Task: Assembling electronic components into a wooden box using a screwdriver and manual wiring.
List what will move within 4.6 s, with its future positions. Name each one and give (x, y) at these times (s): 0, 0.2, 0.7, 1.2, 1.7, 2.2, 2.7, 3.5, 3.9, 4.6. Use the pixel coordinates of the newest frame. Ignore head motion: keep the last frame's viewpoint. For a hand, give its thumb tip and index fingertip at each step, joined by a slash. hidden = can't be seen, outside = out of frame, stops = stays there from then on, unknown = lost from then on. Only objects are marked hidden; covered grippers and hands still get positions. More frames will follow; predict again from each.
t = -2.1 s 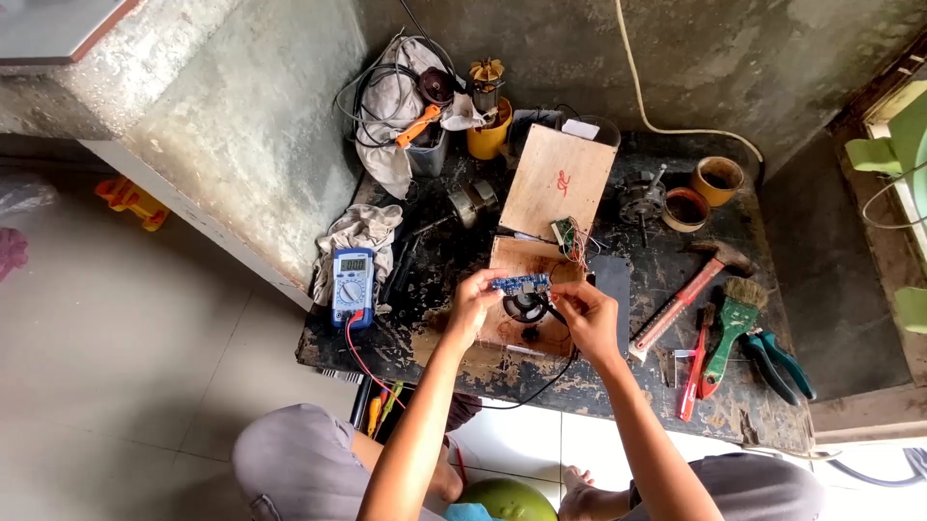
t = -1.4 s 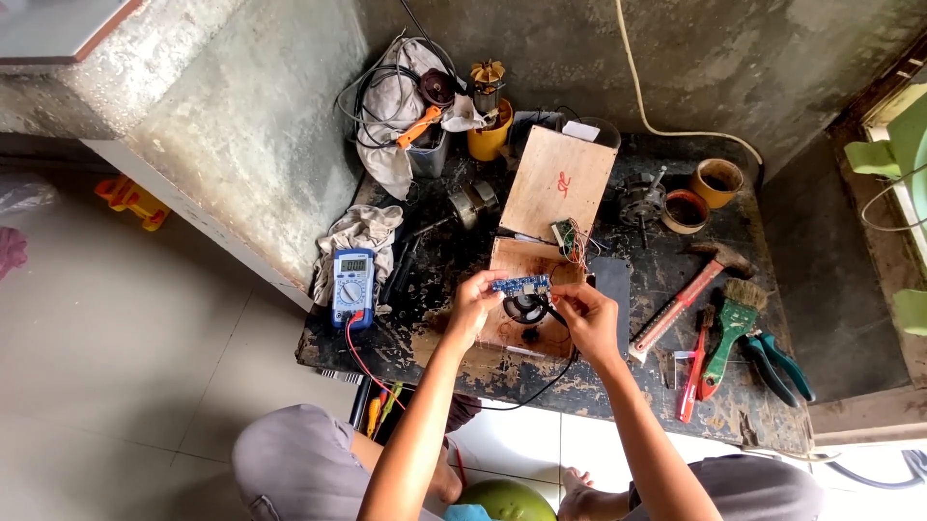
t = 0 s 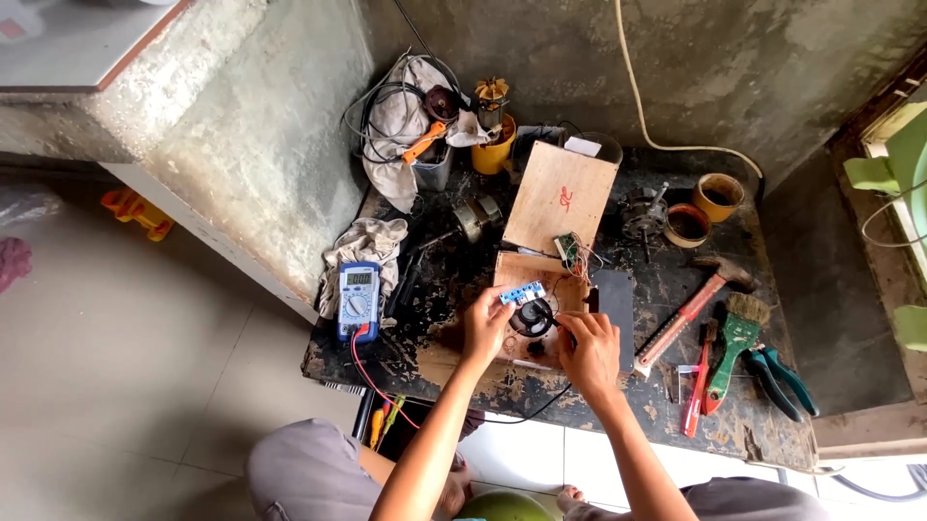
left hand: (514, 304)/(512, 286) (513, 304)/(510, 286) (512, 304)/(514, 288) (513, 296)/(508, 281) (512, 291)/(504, 278) (512, 292)/(507, 277) (511, 295)/(503, 272) (497, 311)/(493, 286) stops
right hand: (561, 328)/(556, 322) (560, 322)/(555, 315) (566, 327)/(561, 320) (569, 332)/(564, 325) (573, 332)/(570, 321) (569, 344)/(568, 329) (567, 347)/(565, 331) (595, 345)/(591, 338) stops

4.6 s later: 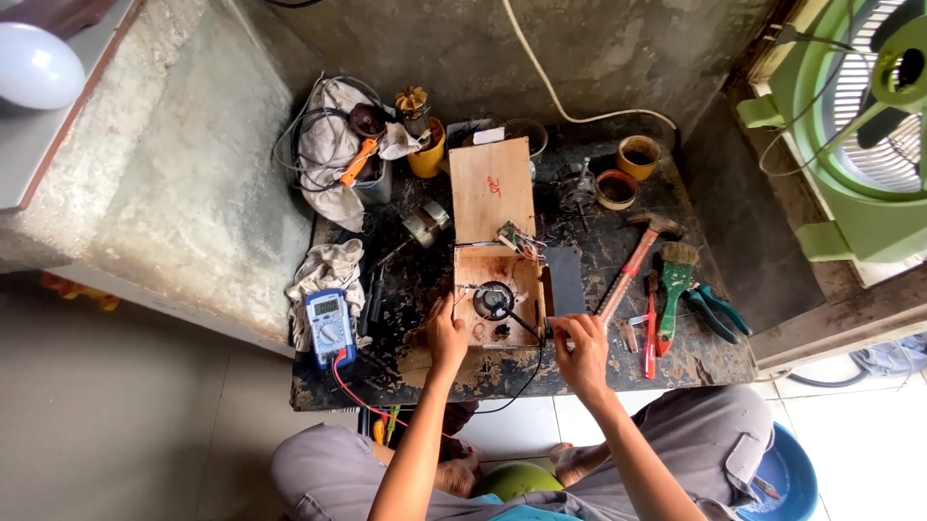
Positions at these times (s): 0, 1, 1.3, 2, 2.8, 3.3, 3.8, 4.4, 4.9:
left hand: (458, 322)/(454, 294) (458, 334)/(453, 303) (459, 332)/(453, 302) (460, 329)/(453, 302) (462, 329)/(456, 303) (394, 364)/(393, 359) (451, 332)/(436, 308) (440, 323)/(436, 300) (423, 326)/(426, 302)
right hand: (558, 327)/(549, 324) (540, 220)/(548, 211) (540, 212)/(543, 212) (533, 223)/(537, 217) (536, 224)/(536, 220) (562, 237)/(569, 223) (621, 300)/(616, 287) (555, 348)/(565, 332) (545, 377)/(555, 351)

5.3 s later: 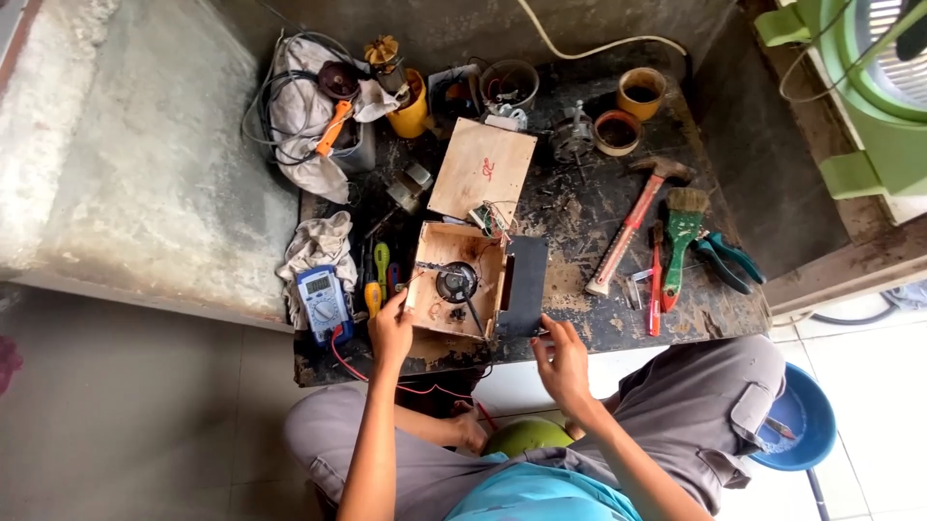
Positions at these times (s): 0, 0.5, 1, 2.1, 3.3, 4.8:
wooden speaker box with hinged lid: (466, 243) (455, 246) (456, 248) (455, 285) (463, 280) (443, 178)
left hand: (410, 313)/(408, 290) (407, 323)/(403, 298) (412, 329)/(408, 301) (405, 308)/(415, 304) (417, 307)/(415, 302) (390, 209)/(388, 212)
right hand: (533, 339)/(542, 315) (534, 335)/(539, 317) (550, 324)/(551, 308) (489, 241)/(475, 236) (546, 280)/(562, 259) (548, 180)/(557, 172)

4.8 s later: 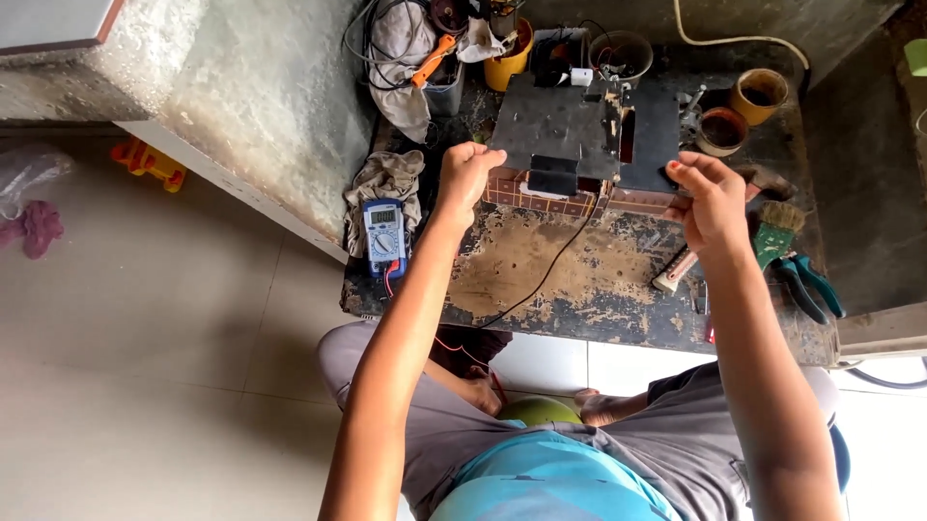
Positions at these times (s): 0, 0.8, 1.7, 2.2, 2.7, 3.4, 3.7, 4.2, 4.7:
wooden speaker box with hinged lid: (565, 137) (550, 235) (556, 222) (550, 234) (559, 230) (552, 225) (559, 228) (547, 218) (543, 220)
left hand: (503, 157)/(497, 161) (514, 107)/(512, 129) (539, 163)/(536, 154) (522, 188)/(515, 179) (514, 221)/(510, 206) (415, 283)/(402, 258) (411, 282)/(392, 255) (487, 281)/(482, 256) (489, 282)/(484, 266)
right hand: (676, 161)/(683, 155) (617, 307)/(630, 298) (627, 307)/(640, 298) (631, 308)/(644, 302) (646, 311)/(655, 300) (630, 305)/(636, 300) (640, 307)/(644, 302) (629, 305)/(628, 294) (626, 304)/(629, 298)

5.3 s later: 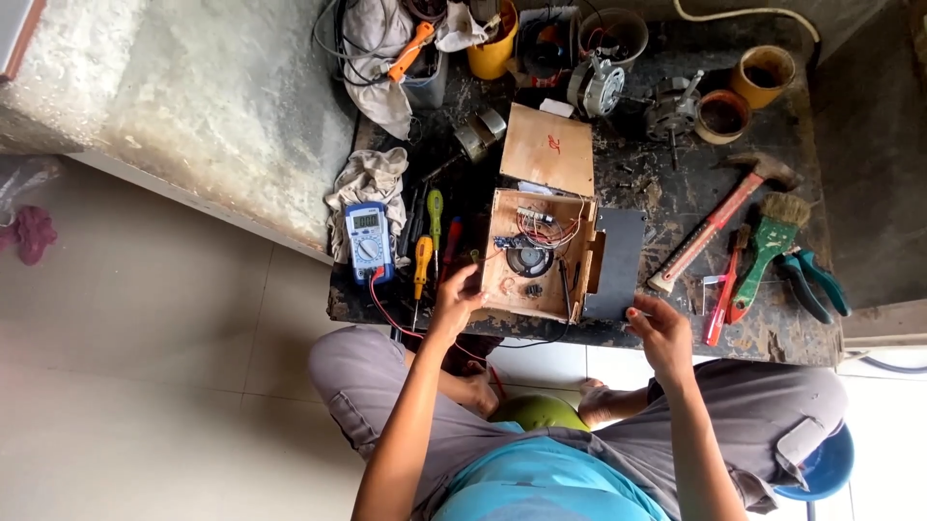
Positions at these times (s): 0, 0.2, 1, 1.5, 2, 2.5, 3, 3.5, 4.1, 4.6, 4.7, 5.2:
wooden speaker box with hinged lid: (546, 220) (545, 219) (544, 219) (541, 222) (538, 225) (551, 226) (535, 227) (545, 258) stops
left hand: (493, 294)/(480, 261) (495, 296)/(482, 262) (490, 293)/(461, 242) (489, 296)/(458, 246) (486, 298)/(458, 249) (484, 300)/(459, 254) (488, 300)/(465, 267) (465, 216)/(500, 232) (488, 262)/(487, 249) (485, 263)/(488, 248) stops
right hand: (629, 313)/(631, 300) (630, 313)/(631, 300) (630, 310)/(633, 298) (629, 290)/(639, 277) (587, 184)/(596, 173) (596, 173)/(608, 169) (570, 197)/(582, 168) (589, 208)/(580, 198) (634, 244)/(593, 237) (625, 252)/(594, 250) (619, 255)/(590, 254) (591, 259)/(586, 249)

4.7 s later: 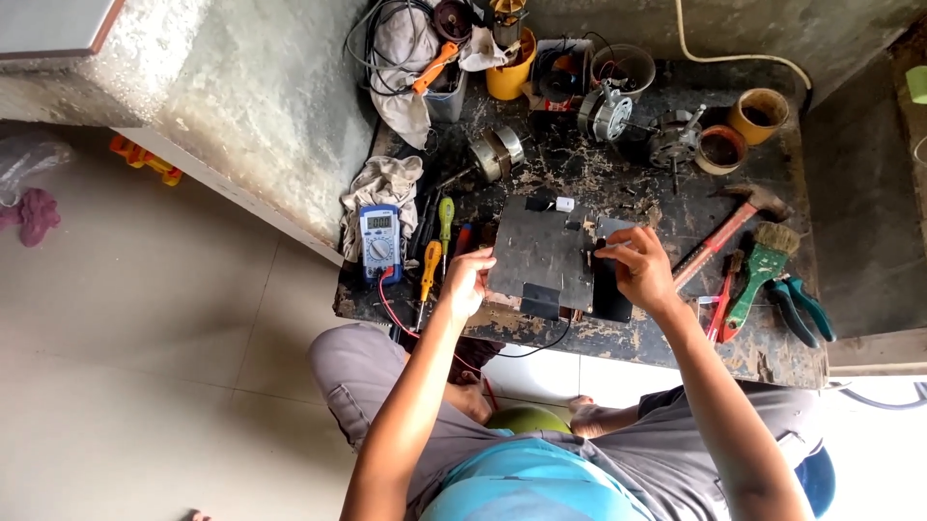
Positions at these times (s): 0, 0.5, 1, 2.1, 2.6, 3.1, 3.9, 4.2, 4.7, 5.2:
wooden speaker box with hinged lid: (545, 259) (544, 258) (543, 212) (547, 220) (545, 219) (545, 220) (540, 223) (545, 223) (553, 215) (553, 215)
left hand: (492, 259)/(495, 246) (489, 256)/(494, 244) (517, 267)/(515, 248) (524, 315)/(532, 317) (526, 316)/(532, 317) (526, 320)/(532, 320) (520, 309)/(527, 318) (530, 320)/(531, 325) (537, 301)/(547, 298) (545, 293)/(545, 288)
right hand: (621, 257)/(595, 254) (595, 259)/(592, 248) (610, 159)/(607, 155) (628, 114)/(630, 95) (636, 109)/(632, 95) (637, 107)/(637, 102) (614, 281)/(608, 259) (597, 301)/(598, 288) (585, 305)/(591, 293) (582, 311)/(592, 296)

